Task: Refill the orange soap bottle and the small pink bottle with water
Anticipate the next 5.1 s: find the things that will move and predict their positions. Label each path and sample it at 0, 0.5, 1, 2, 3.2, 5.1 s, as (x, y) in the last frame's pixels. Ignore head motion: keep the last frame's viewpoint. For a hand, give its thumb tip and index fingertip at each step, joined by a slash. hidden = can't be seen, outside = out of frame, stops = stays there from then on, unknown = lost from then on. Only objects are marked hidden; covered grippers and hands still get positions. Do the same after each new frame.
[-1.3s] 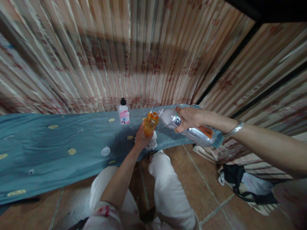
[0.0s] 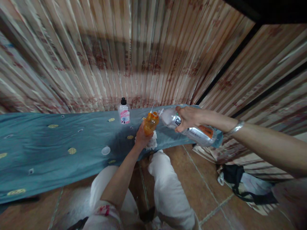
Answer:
left hand: (152, 133)/(147, 121) (152, 133)/(147, 121) (152, 133)/(146, 120) (152, 133)/(146, 121) (152, 133)/(146, 121) (150, 123)/(146, 115)

